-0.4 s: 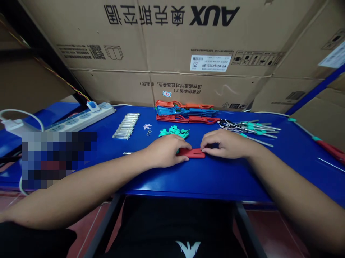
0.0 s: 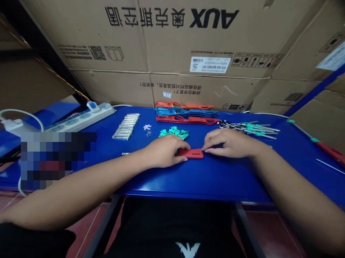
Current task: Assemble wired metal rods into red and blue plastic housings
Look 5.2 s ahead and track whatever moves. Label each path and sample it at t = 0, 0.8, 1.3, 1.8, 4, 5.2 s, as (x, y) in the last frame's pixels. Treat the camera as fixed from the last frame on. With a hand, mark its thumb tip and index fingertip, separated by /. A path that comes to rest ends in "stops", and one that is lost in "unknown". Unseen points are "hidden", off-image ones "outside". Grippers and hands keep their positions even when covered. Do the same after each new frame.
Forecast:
small screwdriver: (335, 168) (335, 168) (335, 168) (335, 168) hidden (206, 133)
left hand: (187, 160)/(190, 153) (185, 163)/(188, 154) (193, 164)/(193, 156) stops
right hand: (207, 151)/(202, 154) (206, 156)/(198, 157) (205, 156)/(197, 157) (202, 159)/(196, 160) unknown

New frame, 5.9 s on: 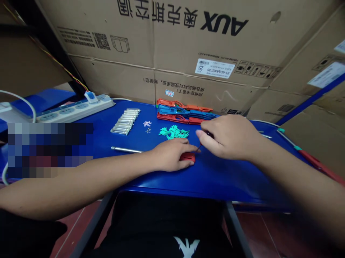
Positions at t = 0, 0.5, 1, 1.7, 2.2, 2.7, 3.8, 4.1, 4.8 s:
left hand: (193, 163)/(199, 152) (201, 151)/(198, 158) (200, 152)/(196, 161) (197, 152)/(194, 161) (198, 153)/(198, 159) (199, 150)/(198, 158) (197, 150)/(197, 158) (194, 163)/(198, 151) (193, 163)/(197, 152)
right hand: (196, 133)/(211, 140) (200, 137)/(207, 136) (202, 138)/(211, 136) (205, 140)/(209, 137) (200, 136)/(218, 139) (207, 137)/(209, 137) (212, 139)/(209, 137) (211, 136)/(209, 138) (209, 136)/(212, 140)

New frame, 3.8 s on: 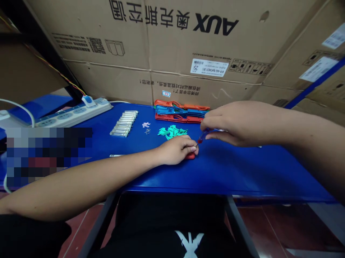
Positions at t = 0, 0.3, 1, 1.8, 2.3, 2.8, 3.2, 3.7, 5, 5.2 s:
assembled red lighter with metal nozzle: (178, 155) (178, 154) (178, 153) (181, 160) (293, 152) (301, 156) (309, 160) stops
small screwdriver: (201, 140) (199, 139) (199, 138) (214, 145) stops
left hand: (195, 148)/(196, 156) (194, 161)/(197, 149) (193, 161)/(196, 151) (169, 164)/(173, 155) (179, 124)/(178, 122) (165, 119)/(165, 118) (167, 115)/(165, 115) (164, 118)/(164, 119) (164, 113)/(164, 115) (166, 110)/(164, 112)
right hand: (209, 136)/(206, 135) (209, 133)/(206, 135) (207, 134)/(209, 137) (203, 171)/(195, 151) (287, 160)/(289, 153) unknown

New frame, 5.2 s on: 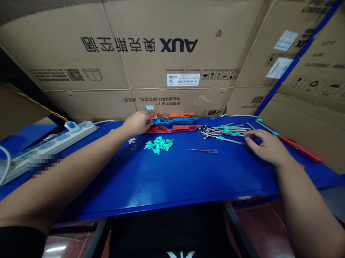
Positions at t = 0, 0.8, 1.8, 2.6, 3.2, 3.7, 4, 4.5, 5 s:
red plastic housing half: hidden (160, 130) (167, 149) (169, 167) (169, 167) (169, 167) (169, 167) (170, 167) (166, 166)
wired metal rod with green collar: hidden hidden hidden (235, 129) (196, 126) (191, 171) (194, 175) (188, 176) (182, 168)
left hand: (151, 124)/(150, 125) (152, 127)/(151, 127) (157, 153)/(157, 154) (160, 159)/(159, 159) (157, 148)/(160, 140) (160, 159)/(162, 163) (162, 174)/(162, 175) (160, 181)/(161, 179) (162, 168)/(161, 167)
right hand: (245, 138)/(244, 137) (245, 139)/(243, 137) (237, 143)/(235, 138) (236, 127)/(233, 130) (203, 126)/(203, 130) (198, 165)/(194, 166) (201, 171)/(200, 172) (178, 176)/(170, 172) (172, 167)/(166, 169)

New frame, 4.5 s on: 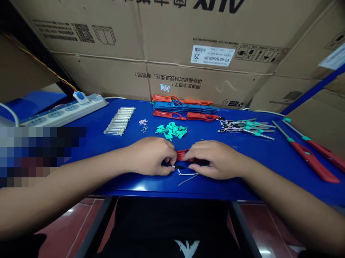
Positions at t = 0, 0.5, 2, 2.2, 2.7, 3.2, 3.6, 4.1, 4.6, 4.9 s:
wired metal rod with green collar: (204, 169) (197, 160) (197, 159) (198, 158) (198, 159) (201, 160) (206, 159) (211, 156) stops
left hand: (171, 169)/(172, 167) (176, 155)/(174, 155) (175, 154)/(184, 159) (176, 155)/(184, 159) (176, 155)/(183, 159) (174, 156)/(183, 161) (179, 168)/(183, 163) (179, 164)/(184, 163) stops
right hand: (193, 167)/(184, 161) (187, 157)/(180, 157) (192, 160)/(187, 161) (195, 161)/(188, 162) (194, 159)/(187, 162) (196, 162)/(187, 164) (203, 164)/(198, 165) (212, 160)/(204, 160) (211, 163)/(205, 161) (212, 162)/(207, 160)

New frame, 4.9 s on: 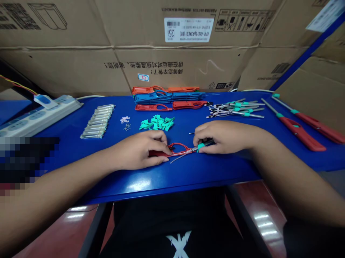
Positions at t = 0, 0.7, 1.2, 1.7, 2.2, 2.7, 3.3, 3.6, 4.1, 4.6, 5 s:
wired metal rod with green collar: (201, 146) (200, 148) (204, 148) (208, 147) (202, 149) (202, 147) (202, 147) (203, 147) (201, 147) (199, 147) (198, 147)
right hand: (201, 151)/(197, 150) (203, 149)/(199, 151) (206, 152)/(203, 151) (209, 150)/(202, 145) (201, 150)/(193, 151) (202, 148)/(192, 149) (199, 151)/(189, 149) (198, 149)/(189, 149) (199, 150)/(192, 149) (190, 150)/(186, 153) (189, 151)/(187, 152)

